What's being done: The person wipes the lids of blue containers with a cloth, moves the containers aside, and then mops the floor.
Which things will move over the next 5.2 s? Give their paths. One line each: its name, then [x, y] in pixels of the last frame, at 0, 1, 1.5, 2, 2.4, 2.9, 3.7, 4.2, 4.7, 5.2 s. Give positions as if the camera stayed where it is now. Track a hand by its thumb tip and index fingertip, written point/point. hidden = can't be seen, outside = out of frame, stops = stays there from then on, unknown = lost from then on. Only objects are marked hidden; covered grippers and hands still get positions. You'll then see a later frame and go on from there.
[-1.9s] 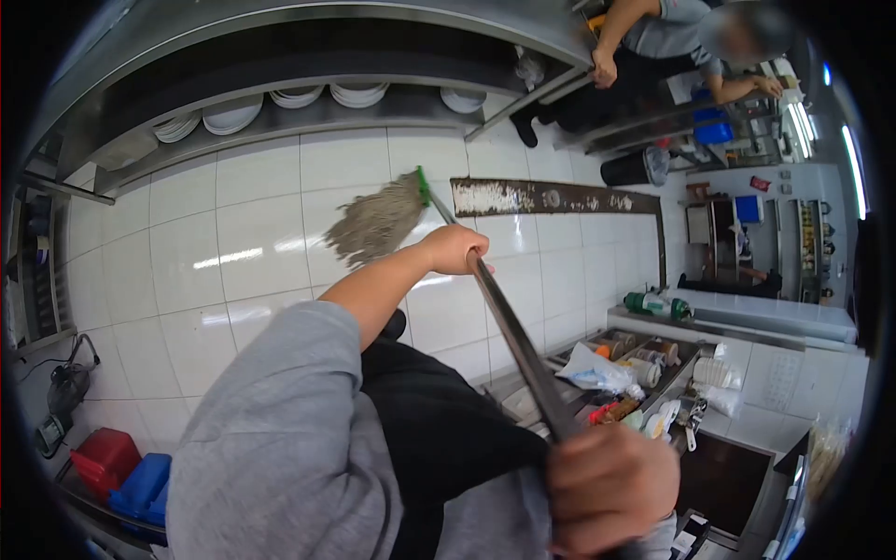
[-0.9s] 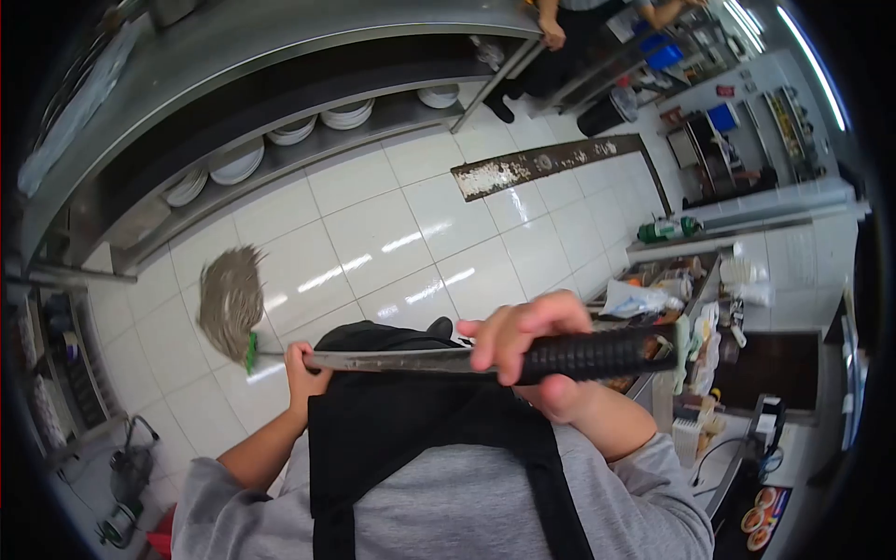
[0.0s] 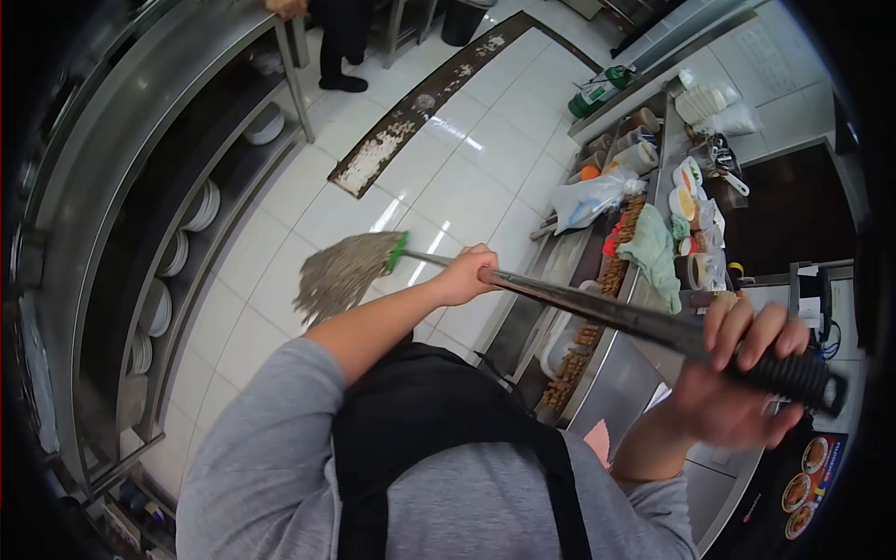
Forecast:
string mop with green clamp and metal handle: [483, 274] [570, 126] [597, 16] [595, 0] outside [600, 29] [600, 32] [578, 21] outside outside
left hand: [497, 284]/[487, 270] [545, 162]/[538, 154] [555, 101]/[556, 81] [498, 33]/[495, 20] [550, 22]/[548, 9] [607, 48]/[617, 53] [587, 65]/[587, 66] [566, 43]/[576, 44] [586, 17]/[582, 14] [588, 24]/[591, 22]
right hand: [794, 418]/[777, 348] [648, 172]/[656, 169] [619, 40]/[622, 44] [592, 7]/[594, 7] outside outside outside [584, 16]/[588, 15] outside outside

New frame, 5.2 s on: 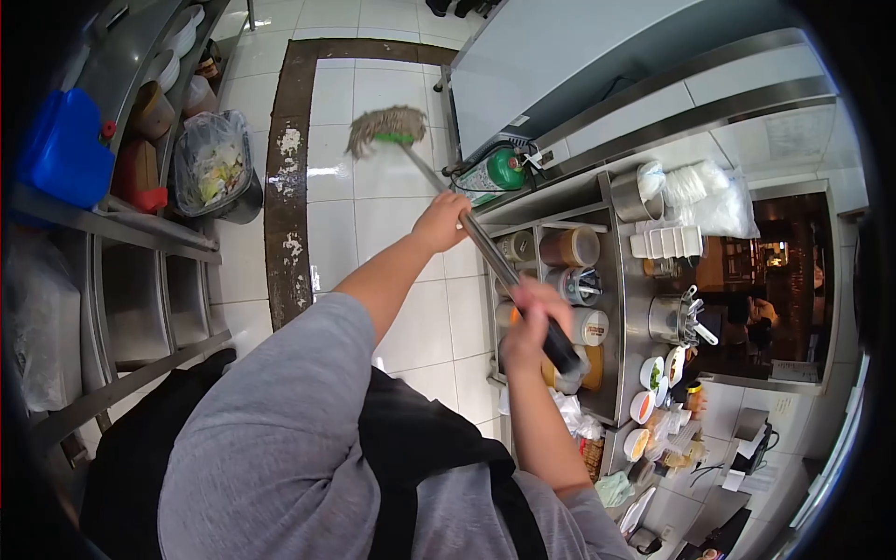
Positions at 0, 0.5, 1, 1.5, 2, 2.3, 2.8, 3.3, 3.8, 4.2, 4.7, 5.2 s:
string mop with green clamp and metal handle: [445, 193] [425, 234] [458, 385] [440, 213] [499, 325] [532, 461] [543, 461] [547, 453] [530, 536] [541, 509] [513, 373] [537, 264]
left hand: [465, 224]/[469, 217] [443, 271]/[449, 263] [475, 427]/[472, 421] [431, 230]/[434, 212] [487, 357]/[502, 352] [497, 498]/[502, 492] [505, 453]/[506, 451] [509, 432]/[509, 427] [489, 553]/[489, 545] [505, 508]/[505, 503] [476, 357]/[476, 352] [539, 308]/[546, 299]
right hand: [534, 298]/[535, 302] [517, 433]/[530, 428] outside [540, 340]/[537, 340] [588, 492]/[588, 489] outside outside outside outside outside [611, 552]/[602, 552] [684, 539]/[677, 539]

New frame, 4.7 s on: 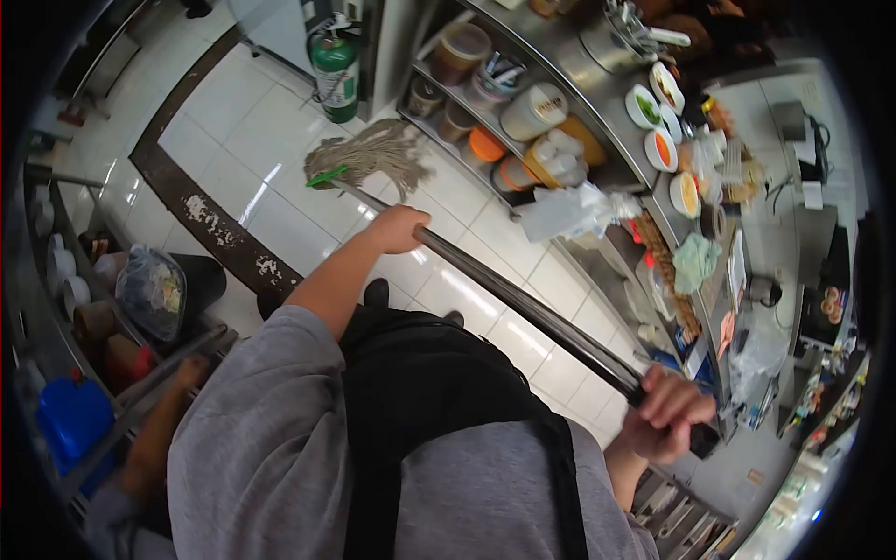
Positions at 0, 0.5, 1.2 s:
string mop with green clamp and metal handle: [417, 231] [312, 120] [323, 50]
left hand: [418, 230]/[414, 226] [399, 141]/[394, 127] [394, 99]/[383, 96]
right hand: [684, 423]/[677, 416] [797, 368]/[786, 364] unknown

